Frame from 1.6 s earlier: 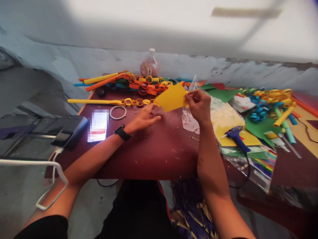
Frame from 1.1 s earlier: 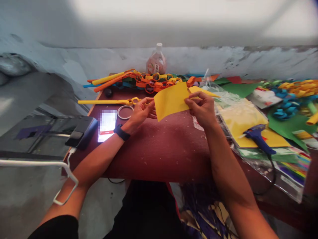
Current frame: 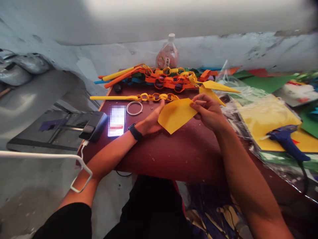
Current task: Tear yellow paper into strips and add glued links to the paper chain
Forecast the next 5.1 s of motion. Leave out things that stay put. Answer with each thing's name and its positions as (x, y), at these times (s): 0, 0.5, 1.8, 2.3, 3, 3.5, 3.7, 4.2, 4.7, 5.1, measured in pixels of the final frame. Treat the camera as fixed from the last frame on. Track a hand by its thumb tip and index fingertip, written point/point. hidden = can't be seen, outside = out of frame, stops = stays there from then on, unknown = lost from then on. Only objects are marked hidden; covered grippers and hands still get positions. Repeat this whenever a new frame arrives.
small yellow paper sheet: (176, 115) (177, 119) (179, 119) (183, 115) (182, 111) (184, 101) (189, 104) (191, 103) (188, 101) (187, 102)
left hand: (168, 97)/(181, 108) (180, 112)/(183, 111) (173, 104)/(165, 104) (175, 113)/(171, 107) (175, 110)/(172, 106) (172, 104)/(169, 101) (175, 105)/(172, 103) (180, 113)/(175, 102) (181, 112)/(174, 102) (177, 112)/(173, 103)
right hand: (187, 103)/(194, 103) (186, 103)/(188, 97) (174, 118)/(181, 120) (183, 112)/(183, 111) (188, 108)/(187, 106) (191, 101)/(189, 99) (174, 111)/(178, 109) (175, 110)/(180, 108) (187, 105)/(193, 106) (195, 107)/(200, 108)

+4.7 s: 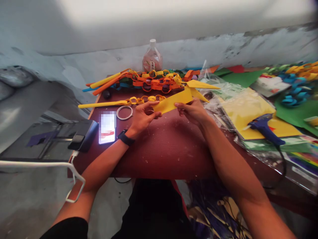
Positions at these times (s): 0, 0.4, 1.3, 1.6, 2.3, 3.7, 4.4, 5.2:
small yellow paper sheet: (173, 102) (173, 103) (166, 110) (165, 107) (168, 101) (172, 98) (173, 99) (173, 101)
left hand: (166, 112)/(161, 103) (164, 113)/(160, 104) (162, 111)/(162, 106) (161, 109)/(159, 104) (167, 117)/(164, 114) (167, 118)/(164, 111) (162, 116)/(159, 113) (163, 119)/(162, 110)
right hand: (173, 105)/(179, 106) (180, 106)/(186, 107) (176, 103)/(180, 106) (170, 104)/(175, 107) (165, 109)/(172, 114) (163, 110)/(168, 112) (177, 102)/(188, 104) (170, 113)/(171, 108)

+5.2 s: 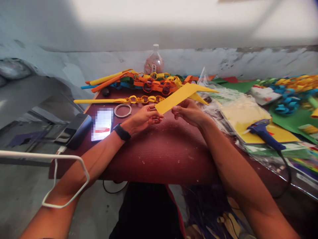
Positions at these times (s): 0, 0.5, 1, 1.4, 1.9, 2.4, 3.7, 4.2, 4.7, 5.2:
small yellow paper sheet: (175, 99) (174, 98) (174, 102) (173, 102) (172, 106) (171, 107) (166, 110) (166, 111) (175, 100) (179, 98)
left hand: (163, 117)/(163, 109) (166, 122)/(167, 116) (168, 118)/(169, 118) (173, 119)/(169, 117) (170, 116)/(168, 118) (168, 115)/(167, 117) (166, 112)/(166, 114) (164, 113)/(163, 116) (166, 111)/(163, 114) (169, 113)/(164, 115)
right hand: (171, 110)/(172, 107) (171, 112)/(169, 105) (171, 113)/(166, 105) (165, 115)/(167, 110) (166, 110)/(169, 111) (168, 106)/(173, 109) (161, 112)/(166, 114) (176, 95)/(181, 102) (173, 99)/(182, 108) (166, 106)/(172, 111)

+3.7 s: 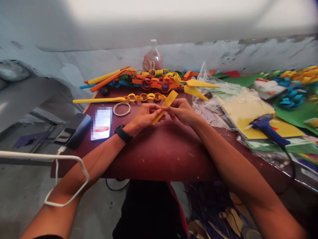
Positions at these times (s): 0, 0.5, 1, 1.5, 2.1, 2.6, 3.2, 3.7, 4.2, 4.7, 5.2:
small yellow paper sheet: (165, 108) (165, 108) (173, 97) (178, 94) (177, 95) (173, 97) (176, 96) (174, 97) (176, 100) (176, 97) (182, 98)
right hand: (160, 109)/(165, 111) (175, 91)/(180, 99) (171, 95)/(181, 104) (164, 103)/(171, 107) (162, 109)/(167, 111) (188, 82)/(193, 92) (161, 105)/(167, 108) (168, 99)/(173, 104) (179, 90)/(185, 100) (176, 94)/(178, 97) (164, 111)/(165, 104)

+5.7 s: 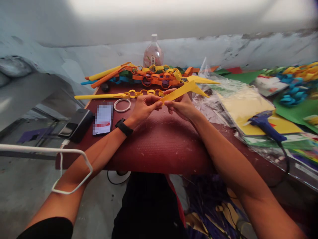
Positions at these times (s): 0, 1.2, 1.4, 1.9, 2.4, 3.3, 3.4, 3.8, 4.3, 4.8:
small yellow paper sheet: (179, 92) (178, 92) (175, 91) (170, 94) (175, 91) (174, 93) (173, 93) (174, 92) (174, 96) (172, 96)
left hand: (168, 102)/(163, 101) (167, 99)/(162, 102) (167, 101)/(160, 98) (167, 104)/(159, 107) (162, 104)/(160, 107) (161, 107)/(159, 110) (160, 107)/(159, 109) (165, 104)/(160, 109) (162, 105)/(161, 109) (161, 104)/(159, 107)
right hand: (164, 104)/(165, 94) (167, 97)/(170, 94) (166, 100)/(168, 98) (172, 87)/(178, 97) (180, 82)/(183, 92) (183, 82)/(190, 89) (183, 81)/(190, 89) (168, 91)/(175, 98) (178, 82)/(185, 94) (180, 82)/(184, 93)

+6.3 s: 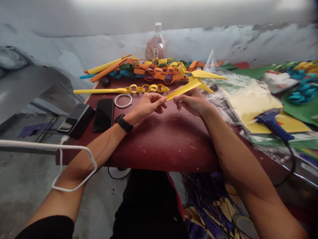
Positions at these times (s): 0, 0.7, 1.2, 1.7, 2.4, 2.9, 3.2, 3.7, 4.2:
small yellow paper sheet: (184, 89) (182, 88) (183, 88) (178, 89) (179, 86) (178, 87) (176, 90) (176, 89) (179, 89)
left hand: (172, 99)/(166, 105) (173, 100)/(168, 104) (174, 99)/(168, 104) (172, 102)/(165, 103) (171, 105)/(163, 107) (166, 105)/(162, 107) (164, 105)/(161, 107) (164, 103)/(161, 106) (165, 100)/(163, 104)
right hand: (171, 99)/(176, 95) (167, 98)/(171, 98) (168, 96)/(173, 99) (171, 92)/(176, 95) (164, 98)/(171, 102) (167, 95)/(176, 97) (184, 80)/(191, 87) (190, 73)/(195, 85) (168, 89)/(174, 97)

